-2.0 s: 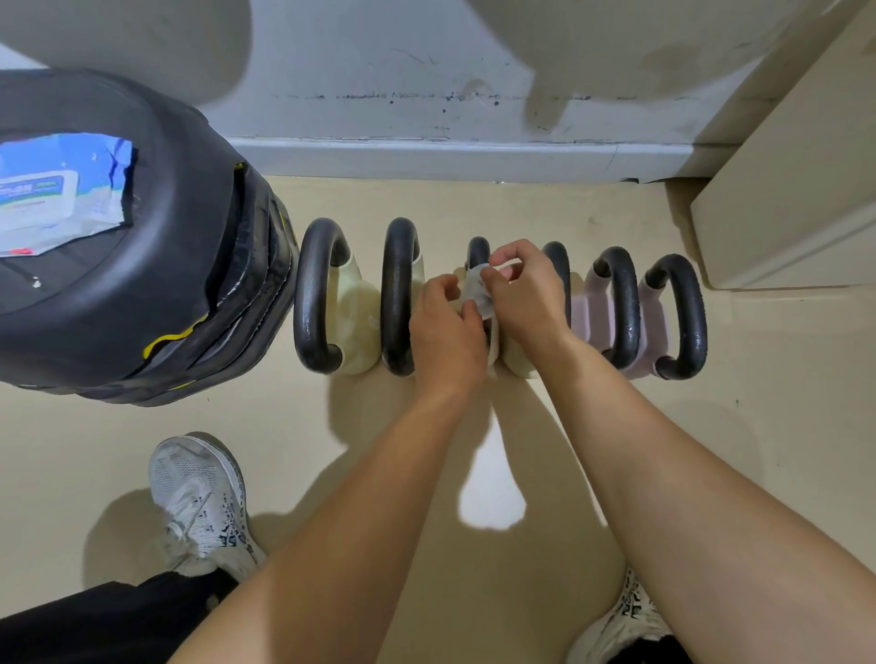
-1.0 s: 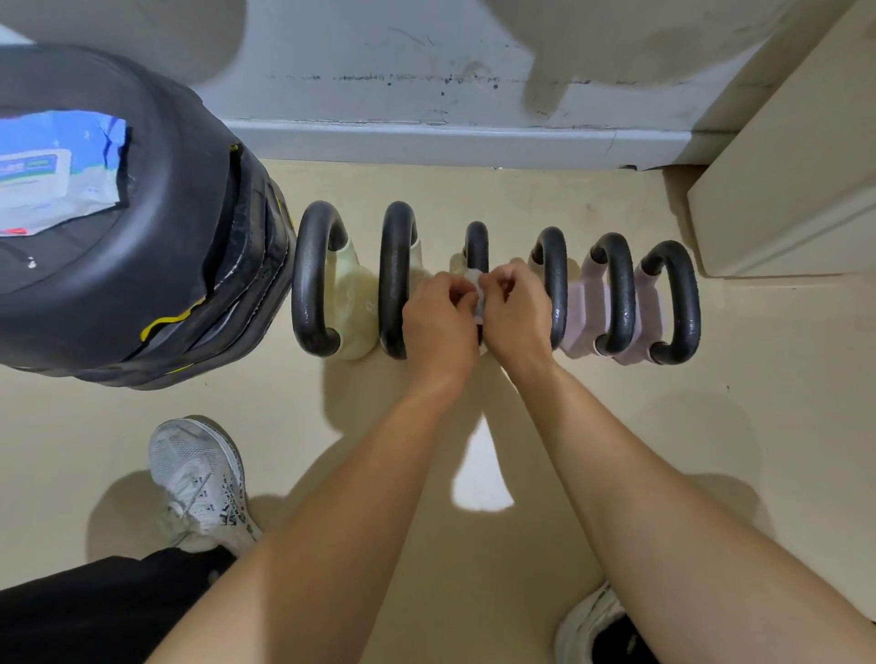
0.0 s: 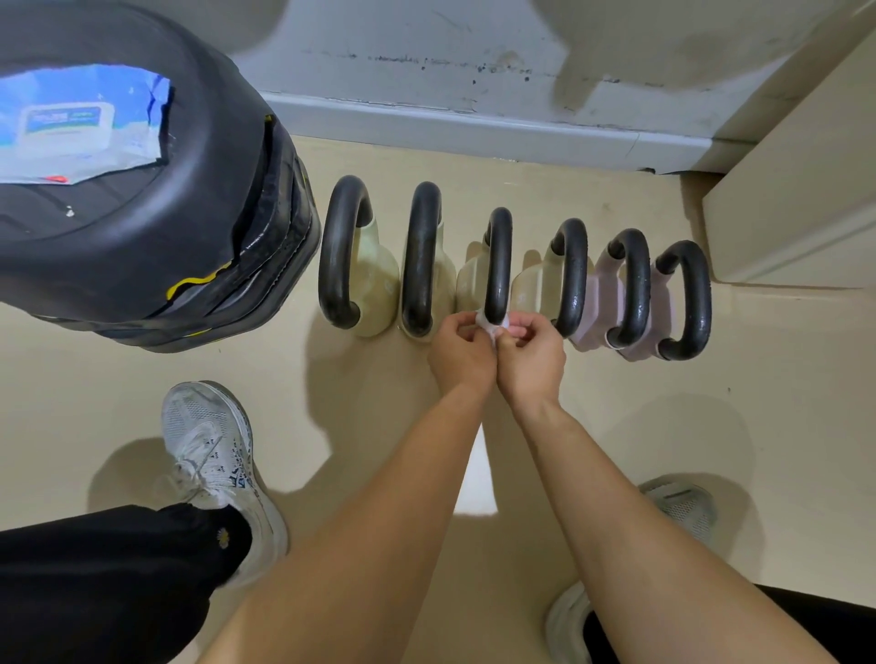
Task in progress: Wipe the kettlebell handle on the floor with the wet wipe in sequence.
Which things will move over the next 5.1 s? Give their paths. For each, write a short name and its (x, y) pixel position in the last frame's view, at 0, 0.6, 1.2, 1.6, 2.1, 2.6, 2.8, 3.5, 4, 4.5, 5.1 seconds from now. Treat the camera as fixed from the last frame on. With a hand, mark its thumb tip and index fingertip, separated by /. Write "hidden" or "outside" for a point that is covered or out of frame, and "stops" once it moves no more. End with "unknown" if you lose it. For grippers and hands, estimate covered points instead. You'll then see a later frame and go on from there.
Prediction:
white wet wipe: (493, 326) (503, 303) (500, 293) (500, 273) (497, 294) (506, 239) (507, 212) (502, 215) (504, 206) (500, 297) (600, 317)
left hand: (485, 330)/(483, 315) (488, 303)/(489, 300) (494, 306)/(498, 286) (515, 279)/(507, 275) (494, 302)/(496, 282) (493, 221)/(499, 229) (490, 191)/(500, 191) (486, 211)/(489, 223) (499, 206)/(491, 211) (487, 316)/(490, 319) (571, 328)/(573, 316)
right hand: (504, 331)/(505, 318) (503, 315)/(505, 310) (500, 309)/(499, 284) (495, 300)/(487, 271) (513, 307)/(506, 287) (525, 242)/(510, 250) (522, 200)/(511, 209) (506, 213)/(503, 225) (526, 189)/(506, 203) (513, 325)/(505, 315) (657, 260)/(661, 231)

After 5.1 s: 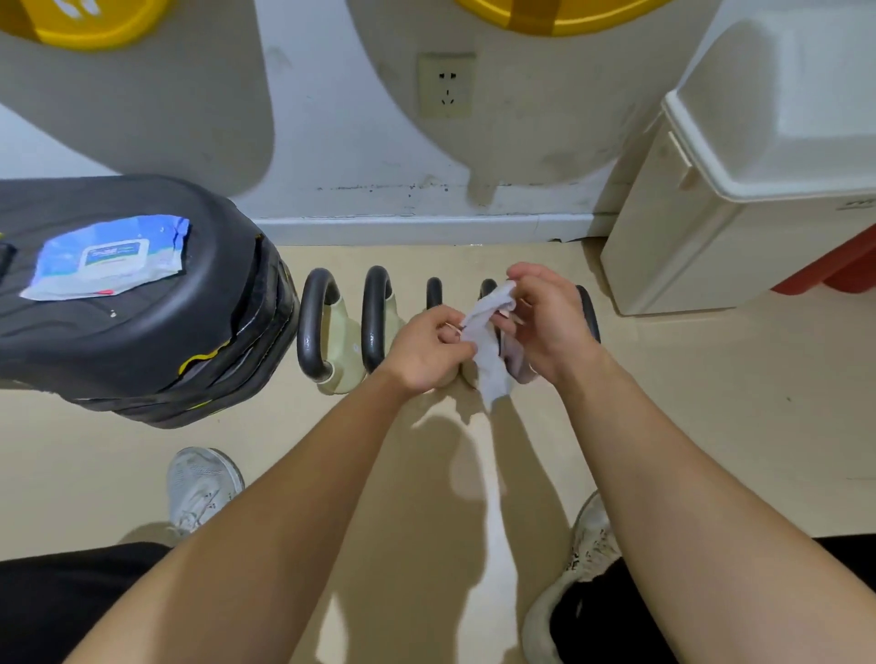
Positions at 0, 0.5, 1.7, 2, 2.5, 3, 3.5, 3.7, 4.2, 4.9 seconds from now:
white wet wipe: (486, 335) (502, 289) (491, 318) (494, 320) (490, 319) (485, 313) (490, 315) (490, 312) (490, 317) (493, 302)
left hand: (471, 347)/(469, 337) (477, 286)/(480, 283) (482, 313)/(494, 323) (479, 310)/(481, 311) (464, 290)/(482, 327) (470, 309)/(469, 316) (484, 309)/(482, 312) (497, 317)/(498, 330) (490, 320)/(486, 316) (482, 300)/(486, 299)
right hand: (513, 293)/(506, 274) (552, 285)/(534, 274) (501, 309)/(491, 317) (498, 327)/(485, 328) (503, 308)/(488, 318) (493, 322)/(484, 332) (520, 326)/(509, 311) (507, 325)/(505, 318) (499, 326)/(497, 322) (506, 311)/(496, 310)

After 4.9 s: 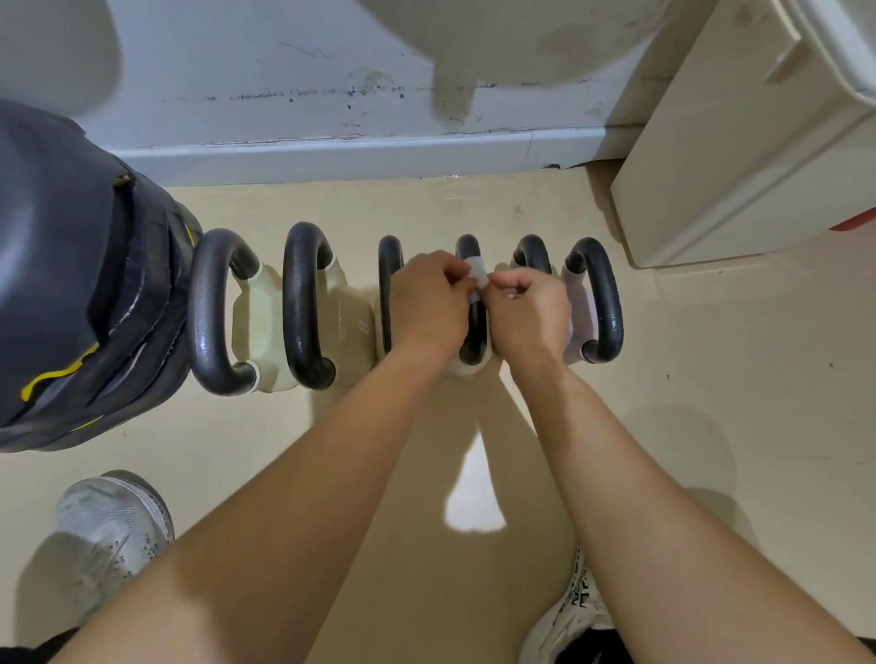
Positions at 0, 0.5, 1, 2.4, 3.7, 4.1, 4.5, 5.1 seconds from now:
white wet wipe: (476, 272) (477, 334) (473, 335) (471, 373) (474, 281) (480, 336) (480, 316) (472, 244)
left hand: (460, 271)/(466, 268) (465, 343)/(476, 341) (466, 333)/(474, 360) (465, 370)/(460, 368) (458, 279)/(474, 272) (463, 334)/(472, 330) (468, 316)/(472, 309) (465, 234)/(473, 237)
right hand: (495, 285)/(481, 287) (491, 345)/(479, 342) (488, 343)/(489, 333) (493, 368)/(489, 362) (492, 269)/(477, 259) (473, 355)/(469, 346) (496, 320)/(487, 313) (489, 233)/(477, 233)

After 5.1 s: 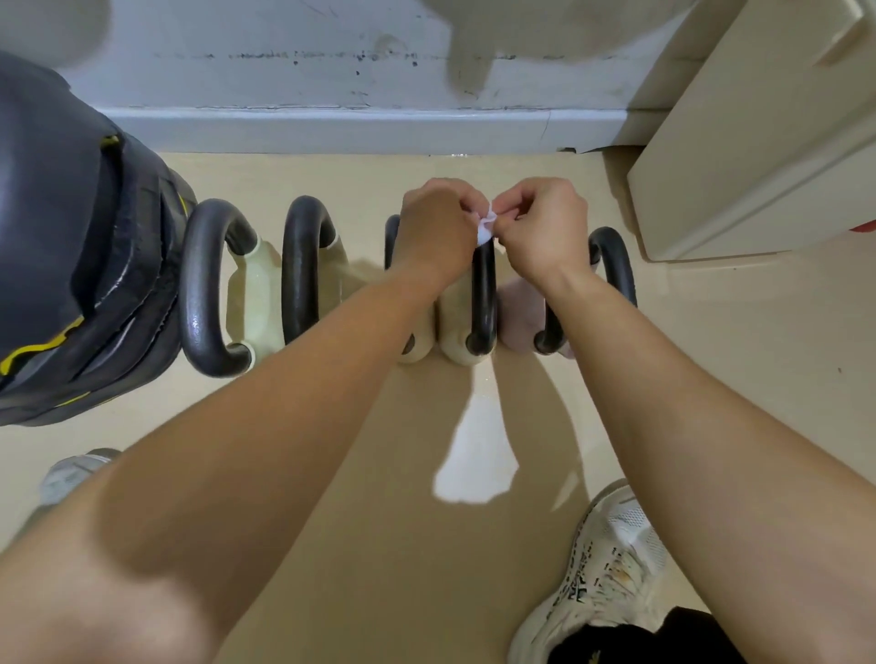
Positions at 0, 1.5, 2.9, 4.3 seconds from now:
white wet wipe: (485, 229) hidden (628, 291) (593, 328)
left hand: (478, 218)/(486, 221) (463, 221)/(465, 220) (538, 281)/(544, 258) (542, 311)/(538, 311)
right hand: (502, 218)/(490, 218) (499, 200)/(478, 213) (653, 310)/(643, 297) (593, 299)/(583, 297)

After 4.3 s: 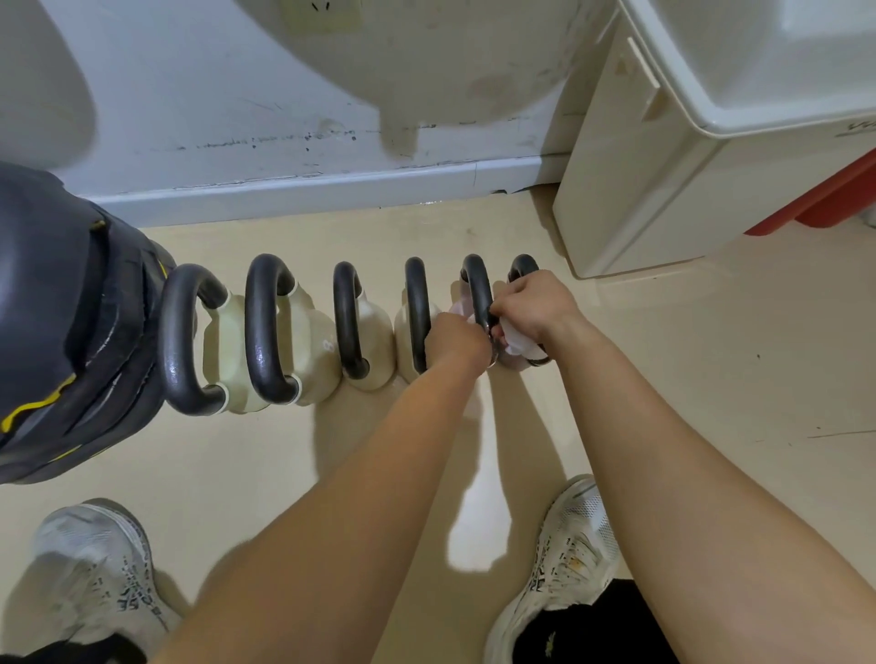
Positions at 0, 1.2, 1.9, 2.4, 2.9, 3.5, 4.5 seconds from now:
white wet wipe: (515, 338) (495, 322) (484, 310) (476, 273) (480, 287) (488, 346) (490, 363)
left hand: (472, 329)/(472, 329) (499, 337)/(506, 323) (493, 326)/(487, 308) (474, 270)/(484, 291) (474, 290)/(480, 308) (479, 358)/(485, 338) (475, 348)/(498, 360)
right hand: (508, 314)/(501, 313) (518, 281)/(501, 280) (494, 324)/(486, 315) (479, 286)/(465, 291) (487, 296)/(474, 303) (491, 369)/(489, 347) (499, 362)/(489, 351)

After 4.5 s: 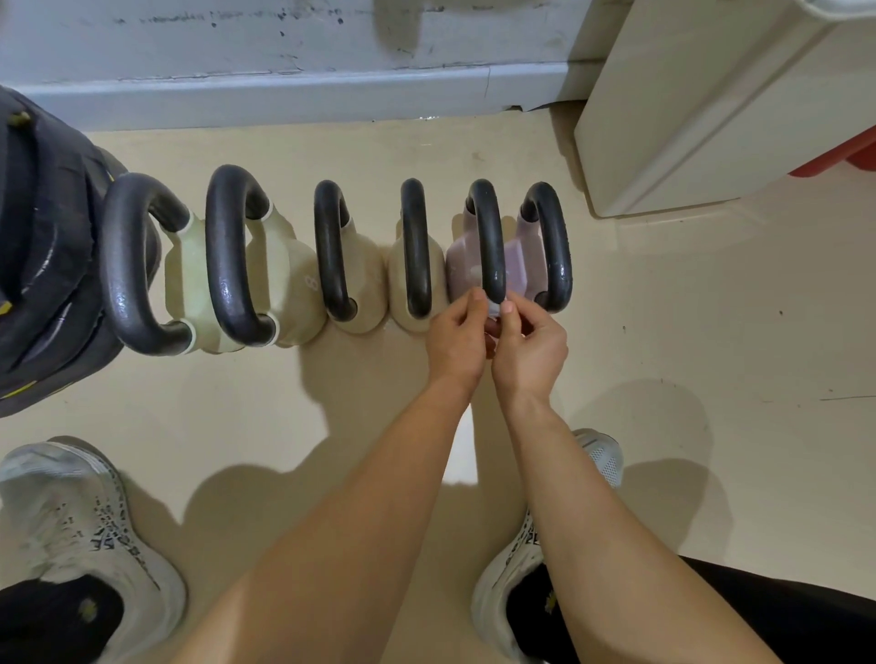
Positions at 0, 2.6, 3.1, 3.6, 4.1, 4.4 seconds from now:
white wet wipe: (494, 309) (483, 237) (492, 305) (563, 260) (590, 276) (587, 277)
right hand: (505, 308)/(494, 296) (558, 238)/(504, 255) (533, 335)/(507, 320) (609, 272)/(595, 294) (592, 246)/(578, 248) (581, 261)/(545, 261)

